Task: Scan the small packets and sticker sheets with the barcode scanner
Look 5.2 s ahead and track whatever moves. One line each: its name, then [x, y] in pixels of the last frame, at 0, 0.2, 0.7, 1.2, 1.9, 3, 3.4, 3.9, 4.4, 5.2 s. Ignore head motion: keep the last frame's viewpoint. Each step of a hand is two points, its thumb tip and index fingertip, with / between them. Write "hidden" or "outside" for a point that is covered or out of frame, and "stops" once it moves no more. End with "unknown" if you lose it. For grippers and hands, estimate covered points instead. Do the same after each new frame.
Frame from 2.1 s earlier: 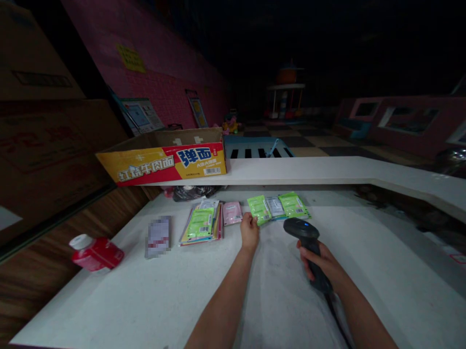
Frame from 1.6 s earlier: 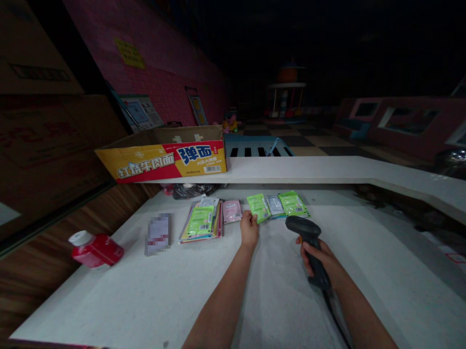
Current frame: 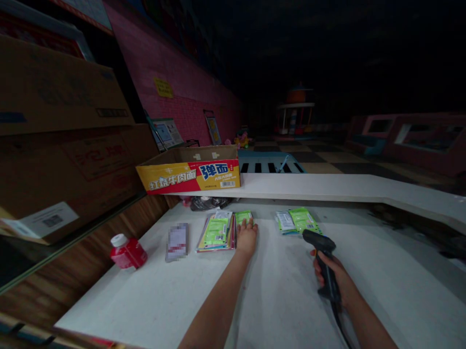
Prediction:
black barcode scanner: [324, 257] [325, 258] [336, 253] [338, 253] [335, 252] [318, 260] [325, 258] [324, 259] [325, 258] [328, 257]
green packet: [302, 219] [302, 219] [302, 219] [304, 217] [282, 215] [270, 218] [268, 219] [245, 220] stops
left hand: [251, 233]/[259, 227] [251, 234]/[257, 229] [280, 233]/[285, 230] [300, 229]/[293, 223] [278, 225]/[275, 227] [266, 229]/[265, 231] [262, 227]/[262, 230] [241, 223]/[243, 224] [254, 232]/[257, 220] [265, 229]/[270, 222]
right hand: [316, 251]/[313, 254] [317, 251]/[314, 254] [327, 246]/[324, 248] [332, 242]/[328, 246] [329, 245]/[324, 246] [307, 259]/[307, 259] [315, 252]/[313, 253] [316, 251]/[313, 254] [316, 251]/[314, 254] [319, 248]/[317, 250]

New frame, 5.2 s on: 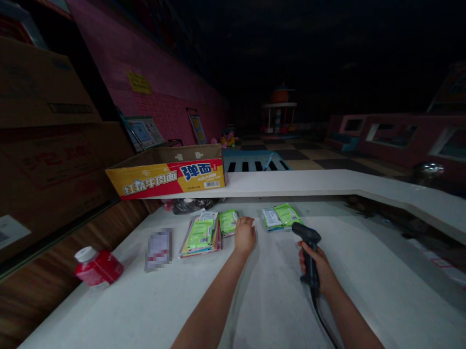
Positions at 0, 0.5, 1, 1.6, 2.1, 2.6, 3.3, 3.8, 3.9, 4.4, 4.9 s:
black barcode scanner: [309, 250] [311, 247] [311, 247] [298, 261] [300, 261] [307, 251] [306, 252] [306, 251] [306, 251] [316, 247] [318, 245]
white printed packet: [271, 217] [272, 215] [267, 221] [262, 228] [263, 229] [261, 230] [229, 220] stops
left hand: [251, 228]/[256, 221] [269, 221]/[267, 224] unknown
right hand: [301, 243]/[300, 245] [304, 238]/[302, 243] [303, 239]/[303, 243] [291, 270]/[290, 265] [291, 268]/[291, 264] [298, 247]/[297, 247] [298, 247]/[296, 248] [298, 247]/[296, 248] [298, 247]/[296, 248] [307, 240]/[308, 242] [311, 235]/[310, 240]

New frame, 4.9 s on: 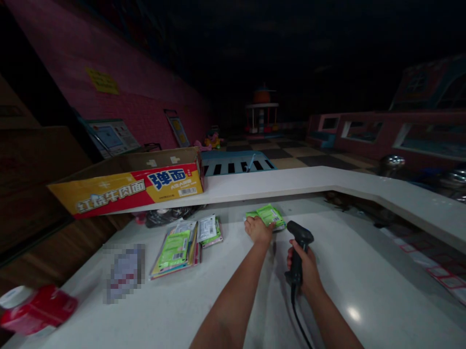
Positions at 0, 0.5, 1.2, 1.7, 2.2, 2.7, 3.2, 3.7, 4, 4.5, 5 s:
black barcode scanner: [299, 248] [299, 248] [278, 262] [280, 263] [287, 257] [286, 257] [287, 257] [287, 256] [294, 251] [299, 248] [298, 248]
green packet: [269, 214] [271, 212] [236, 226] [237, 226] [241, 231] [210, 226] [207, 229] stops
left hand: [271, 223]/[259, 221] [266, 219]/[263, 222] [234, 234]/[233, 234] [233, 234]/[233, 235] [232, 237]/[231, 240] [203, 227]/[205, 231] [220, 240]/[214, 235] [225, 245]/[217, 231] [244, 239]/[243, 227] [270, 223]/[262, 223] [262, 221]/[257, 225]
right hand: [292, 240]/[292, 244] [292, 240]/[293, 244] [269, 265]/[269, 259] [271, 265]/[272, 264] [278, 253]/[278, 254] [279, 253]/[279, 254] [278, 253]/[278, 254] [279, 252]/[279, 254] [287, 246]/[287, 247] [292, 240]/[292, 243] [292, 241]/[292, 244]

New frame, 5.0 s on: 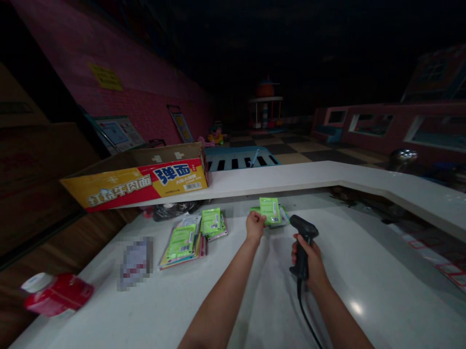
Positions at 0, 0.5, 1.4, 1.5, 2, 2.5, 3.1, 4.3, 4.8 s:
black barcode scanner: [303, 242] [287, 252] [287, 254] [289, 252] [292, 250] [292, 251] [290, 250] [302, 244] [300, 243]
green packet: [269, 209] [240, 221] [244, 223] [241, 224] [211, 221] stops
left hand: [266, 215]/[261, 219] [238, 226]/[235, 230] [238, 226]/[236, 230] [236, 228]/[234, 233] [209, 220]/[207, 221] [218, 225]/[210, 219] [220, 238]/[219, 221] [259, 223]/[256, 218] [261, 218]/[254, 219]
right hand: [297, 235]/[296, 238] [280, 251]/[278, 250] [278, 252]/[279, 252] [279, 250]/[281, 250] [283, 247]/[283, 248] [283, 246]/[282, 248] [282, 247]/[282, 248] [294, 237]/[295, 241] [293, 236]/[294, 241]

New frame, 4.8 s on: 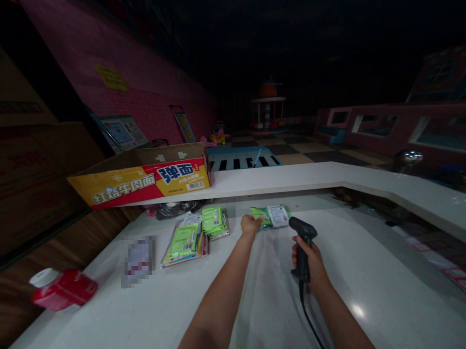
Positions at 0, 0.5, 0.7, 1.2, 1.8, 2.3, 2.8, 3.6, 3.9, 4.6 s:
black barcode scanner: [303, 243] [293, 249] [288, 254] [290, 253] [293, 252] [293, 251] [294, 251] [296, 250] [299, 247] [295, 250]
green packet: [259, 215] [244, 217] [244, 218] [246, 218] [224, 223] [211, 221] stops
left hand: [263, 218]/[256, 219] [245, 223]/[245, 230] [246, 223]/[245, 231] [247, 224]/[246, 231] [225, 233]/[224, 234] [210, 221]/[209, 225] [217, 231]/[216, 230] [243, 240]/[247, 232] [260, 228]/[250, 224] [245, 223]/[241, 225]
right hand: [295, 236]/[296, 241] [284, 247]/[284, 246] [278, 255]/[279, 254] [281, 252]/[281, 252] [284, 247]/[285, 249] [285, 248]/[285, 250] [284, 247]/[284, 249] [287, 244]/[287, 247] [290, 241]/[290, 244] [288, 248]/[285, 247]

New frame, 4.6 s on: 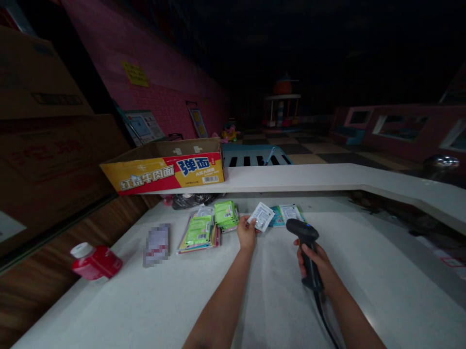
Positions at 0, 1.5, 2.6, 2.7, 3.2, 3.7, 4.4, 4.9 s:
black barcode scanner: [308, 247] [311, 249] [312, 251] [313, 250] [320, 245] [321, 242] [318, 242] [300, 254]
white printed packet: [261, 216] [234, 217] [202, 216] stops
white printed packet: [290, 213] [290, 213] [290, 213] [290, 213] [290, 213] [290, 213] [267, 220] [265, 224]
left hand: [256, 217]/[252, 219] [225, 223]/[220, 222] [201, 221]/[195, 221] [204, 219]/[199, 217] [269, 226]/[271, 222] [287, 223]/[283, 223] [256, 214]/[253, 219] [251, 219]/[251, 223]
right hand: [301, 244]/[297, 244] [304, 243]/[299, 245] [305, 244]/[301, 247] [305, 244]/[301, 246] [315, 235]/[311, 239] [317, 233]/[313, 237] [313, 235]/[308, 238] [294, 254]/[292, 254]

